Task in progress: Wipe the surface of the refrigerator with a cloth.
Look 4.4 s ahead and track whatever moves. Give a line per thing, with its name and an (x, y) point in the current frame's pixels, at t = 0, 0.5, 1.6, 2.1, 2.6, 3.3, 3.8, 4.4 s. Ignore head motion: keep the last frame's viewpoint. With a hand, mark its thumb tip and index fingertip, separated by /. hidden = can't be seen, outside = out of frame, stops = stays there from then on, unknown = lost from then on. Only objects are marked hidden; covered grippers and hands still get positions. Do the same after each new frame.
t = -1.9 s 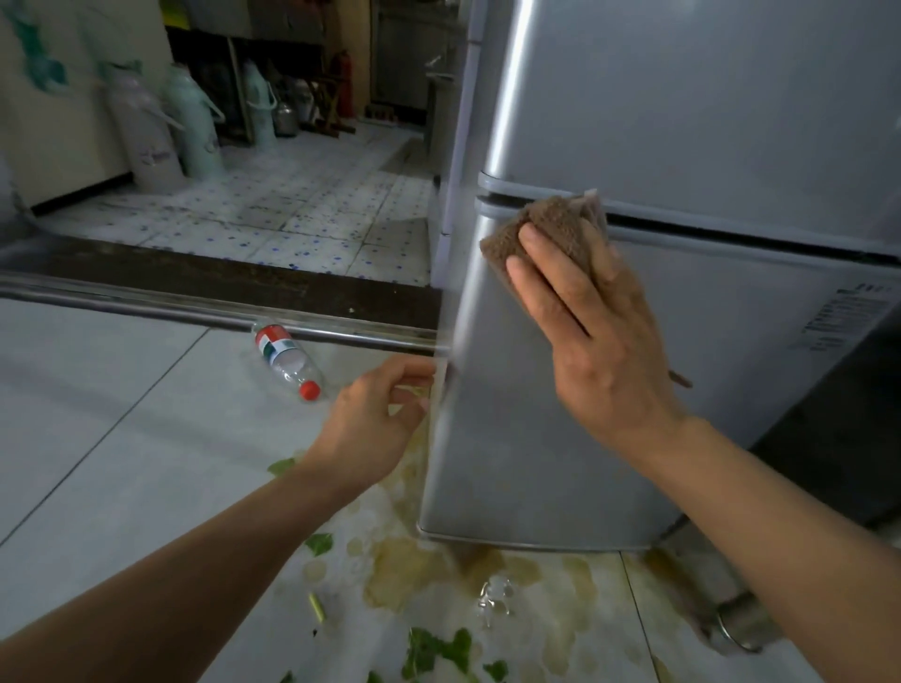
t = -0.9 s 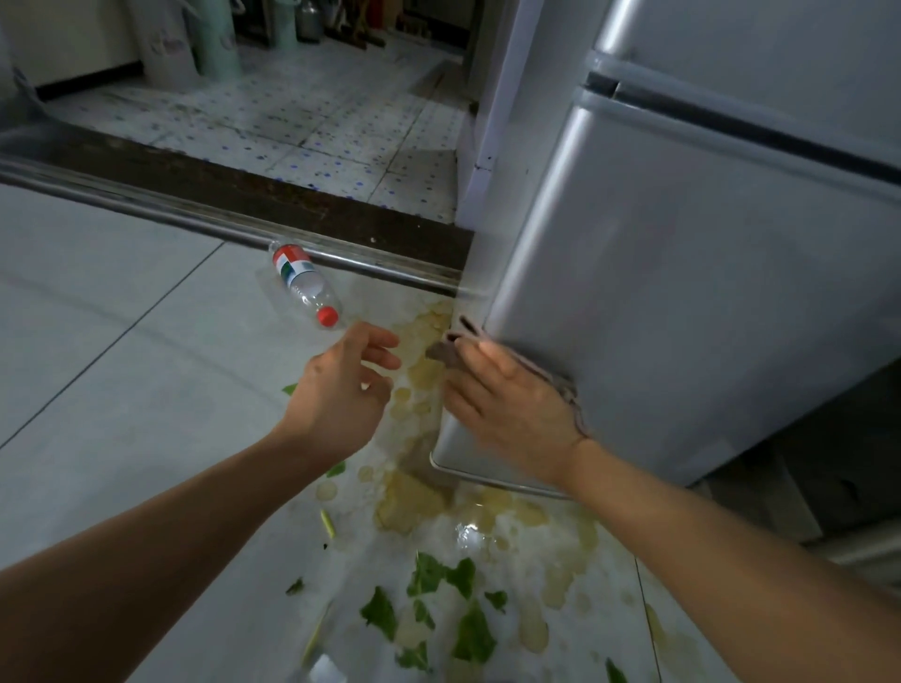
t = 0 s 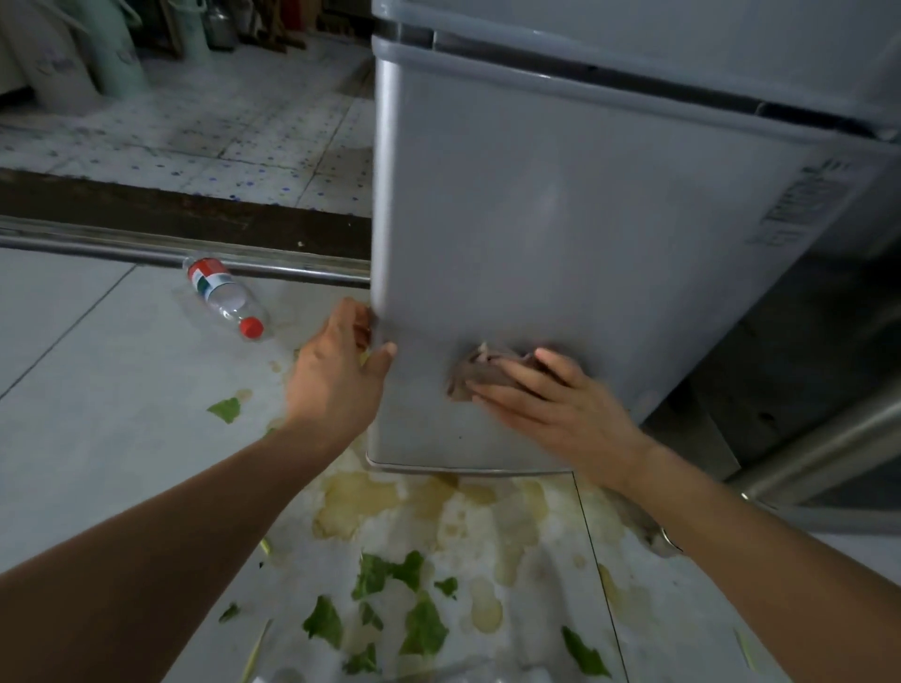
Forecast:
brown cleaning cloth: (496, 369) (573, 372) (674, 364) (694, 359) (653, 383) (583, 360) (495, 361) (405, 348)
left hand: (390, 334)/(372, 321) (391, 336)/(371, 323) (389, 339)/(374, 323) (391, 339)/(375, 323) (387, 355)/(369, 335) (386, 367)/(375, 360) (370, 385)/(368, 364) (330, 424)/(337, 374)
right hand: (536, 385)/(484, 377) (593, 426)/(561, 375) (643, 387)/(692, 361) (688, 365)/(743, 328) (645, 400)/(693, 380) (562, 358)/(612, 347) (522, 361)/(510, 349) (433, 340)/(407, 322)

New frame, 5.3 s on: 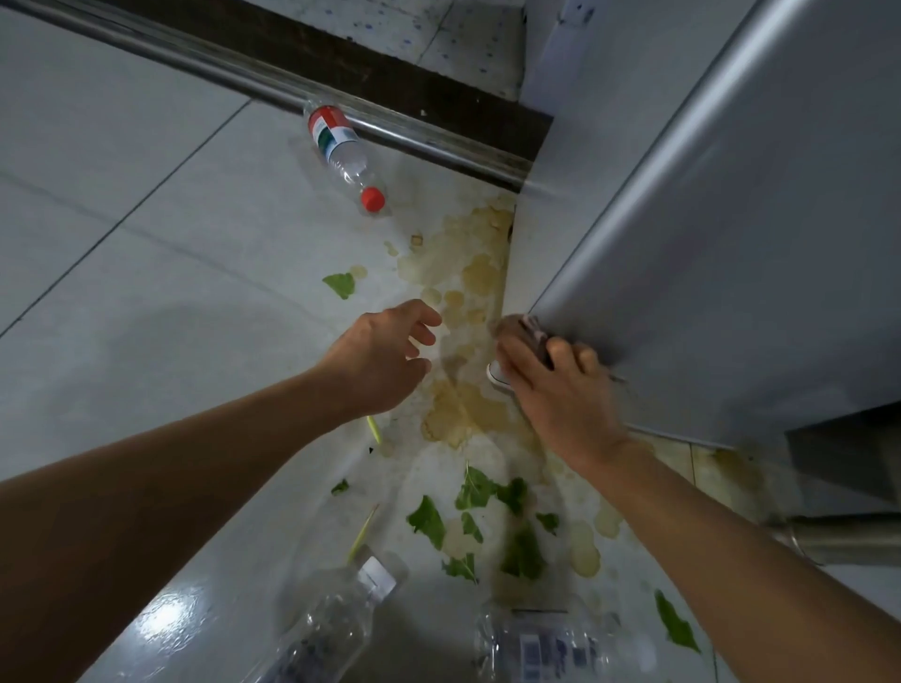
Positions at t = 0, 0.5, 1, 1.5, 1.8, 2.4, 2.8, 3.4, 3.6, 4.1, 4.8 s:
brown cleaning cloth: (520, 339) (605, 322) (622, 381) (642, 416) (746, 406) (795, 431) (726, 458) (666, 448) (625, 439) (505, 399) (455, 410)
left hand: (428, 357)/(441, 316) (479, 360)/(493, 323) (539, 337)/(523, 325) (536, 337)/(520, 324) (537, 336)/(522, 322) (536, 338)/(523, 325) (535, 338)/(522, 325) (536, 336)/(519, 325) (530, 338)/(518, 327) (459, 344)/(476, 320) (347, 377)/(366, 334)
right hand: (531, 372)/(505, 331) (616, 350)/(588, 325) (639, 392)/(608, 375) (686, 462)/(651, 427) (758, 426)/(751, 405) (774, 439)/(819, 427) (738, 443)/(757, 443) (700, 448)/(713, 448) (656, 443)/(679, 436) (535, 400)/(553, 395) (468, 405)/(476, 379)

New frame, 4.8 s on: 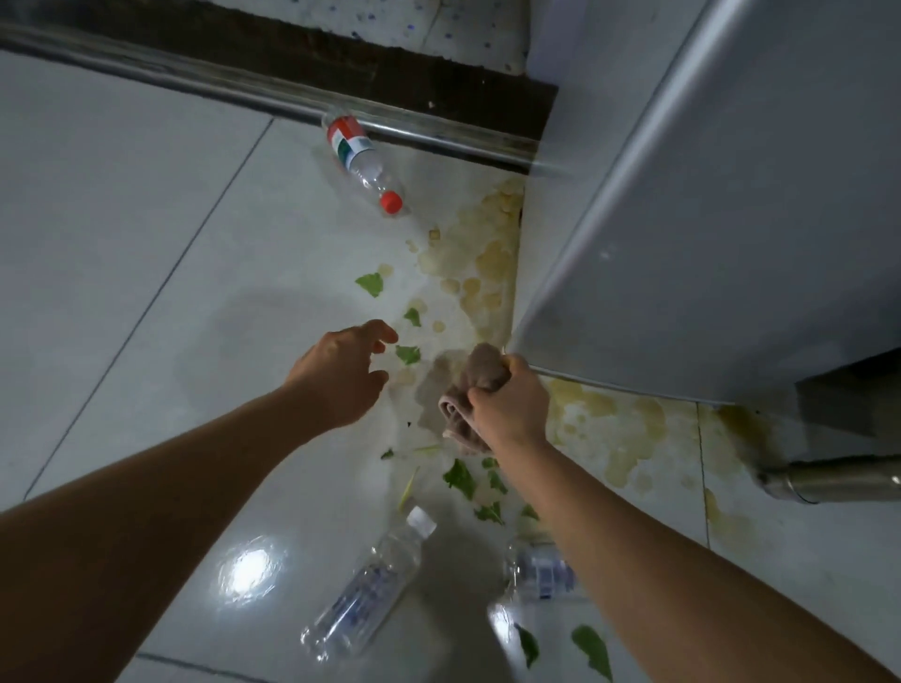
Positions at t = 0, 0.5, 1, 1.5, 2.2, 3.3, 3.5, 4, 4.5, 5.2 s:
brown cleaning cloth: (473, 389) (527, 195) hidden hidden hidden hidden hidden hidden hidden outside
left hand: (384, 369)/(395, 334) (8, 182)/(125, 90) unknown
right hand: (482, 384)/(489, 362) (518, 213)/(525, 101) unknown

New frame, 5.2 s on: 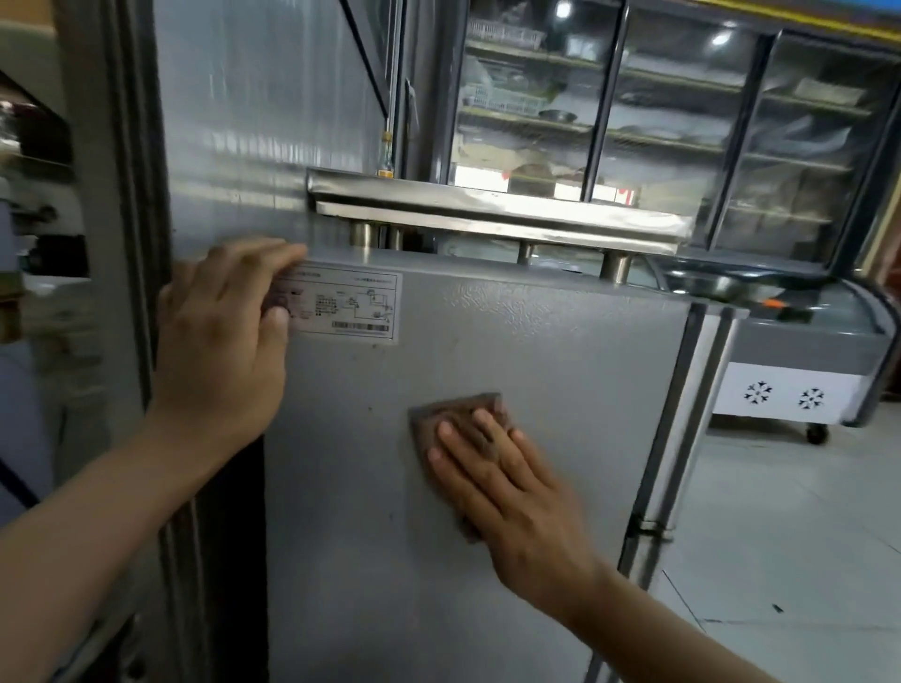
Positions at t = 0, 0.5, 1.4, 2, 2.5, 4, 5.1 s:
brown cleaning cloth: (458, 437) (374, 393) (281, 253) (327, 425) (392, 521) (665, 391) (644, 462)
left hand: (275, 311)/(290, 247) (269, 314)/(279, 242) (188, 376)/(179, 285) (202, 495)/(199, 416) (311, 477)/(261, 419) (317, 516)/(270, 470) (315, 519)/(264, 469)
right hand: (468, 489)/(441, 432) (382, 455)/(356, 392) (279, 318)/(250, 262) (339, 474)/(285, 417) (420, 578)/(373, 532) (680, 406)/(706, 350) (613, 505)/(645, 450)

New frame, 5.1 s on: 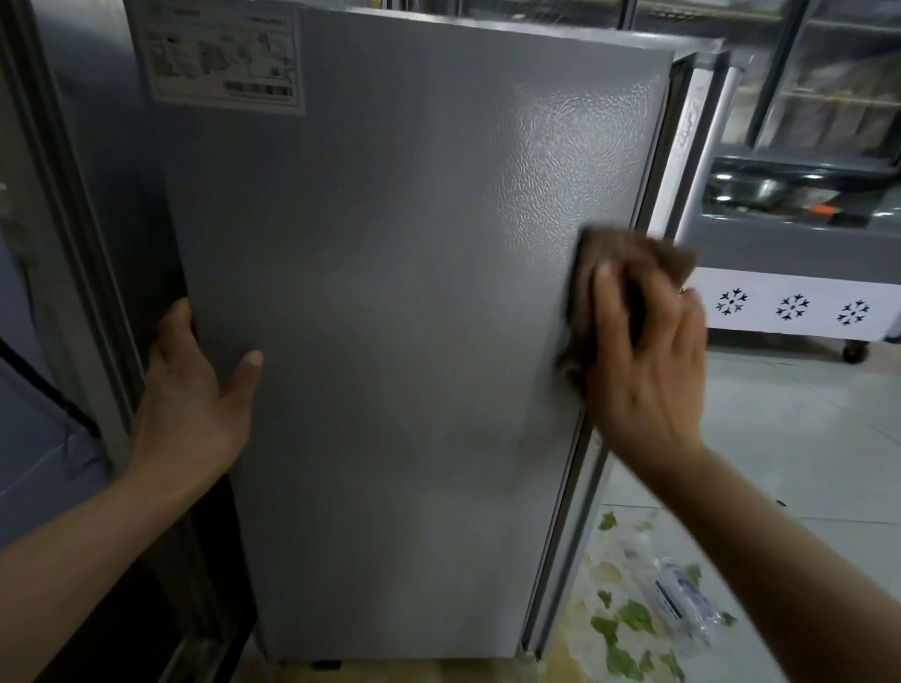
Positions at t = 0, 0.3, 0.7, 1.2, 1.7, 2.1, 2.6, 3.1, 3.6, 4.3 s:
brown cleaning cloth: (614, 279) (595, 316) (574, 313) (444, 307) (354, 368) (298, 446) (242, 413) (213, 347) (252, 488) (347, 472)
left hand: (256, 347)/(198, 294) (242, 393)/(229, 369) (242, 396)/(227, 376) (242, 395)/(229, 379) (228, 463)/(232, 418) (224, 488)/(237, 434) (211, 502)/(220, 440) (164, 524)/(171, 472) (175, 544)/(186, 493) (262, 527)/(244, 472)
right hand: (579, 336)/(613, 259) (578, 367)/(580, 310) (538, 359)/(579, 286) (437, 361)/(430, 297) (373, 406)/(335, 373) (331, 486)/(296, 465) (273, 454)/(238, 427) (212, 393)/(198, 370) (277, 518)/(236, 505) (382, 494)/(340, 482)

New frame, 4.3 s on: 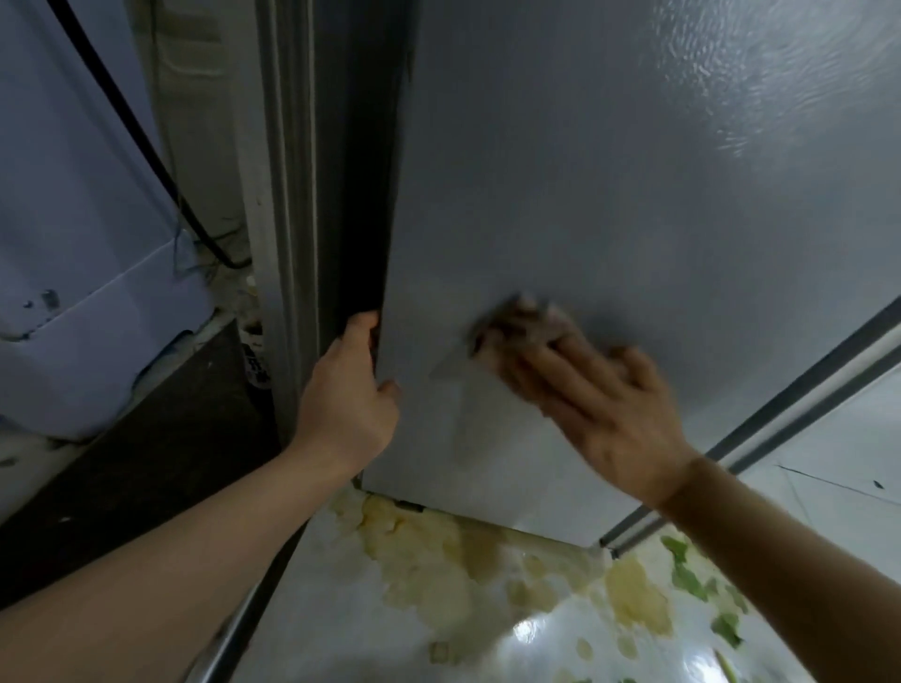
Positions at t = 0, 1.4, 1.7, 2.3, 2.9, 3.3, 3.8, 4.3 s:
brown cleaning cloth: (521, 331) (769, 378) (653, 479) (603, 495) (533, 492) (498, 459) (459, 428) (399, 396)
left hand: (400, 368)/(385, 306) (407, 381)/(371, 341) (397, 403)/(361, 362) (394, 407)/(367, 378) (393, 407)/(363, 384) (374, 434)/(368, 399) (351, 446)/(366, 402) (304, 456)/(323, 419)
right hand: (556, 365)/(515, 340) (750, 406)/(769, 395) (694, 509)/(663, 480) (638, 527)/(605, 505) (579, 525)/(536, 498) (523, 490)/(490, 468) (480, 459)/(452, 435) (421, 426)/(389, 400)

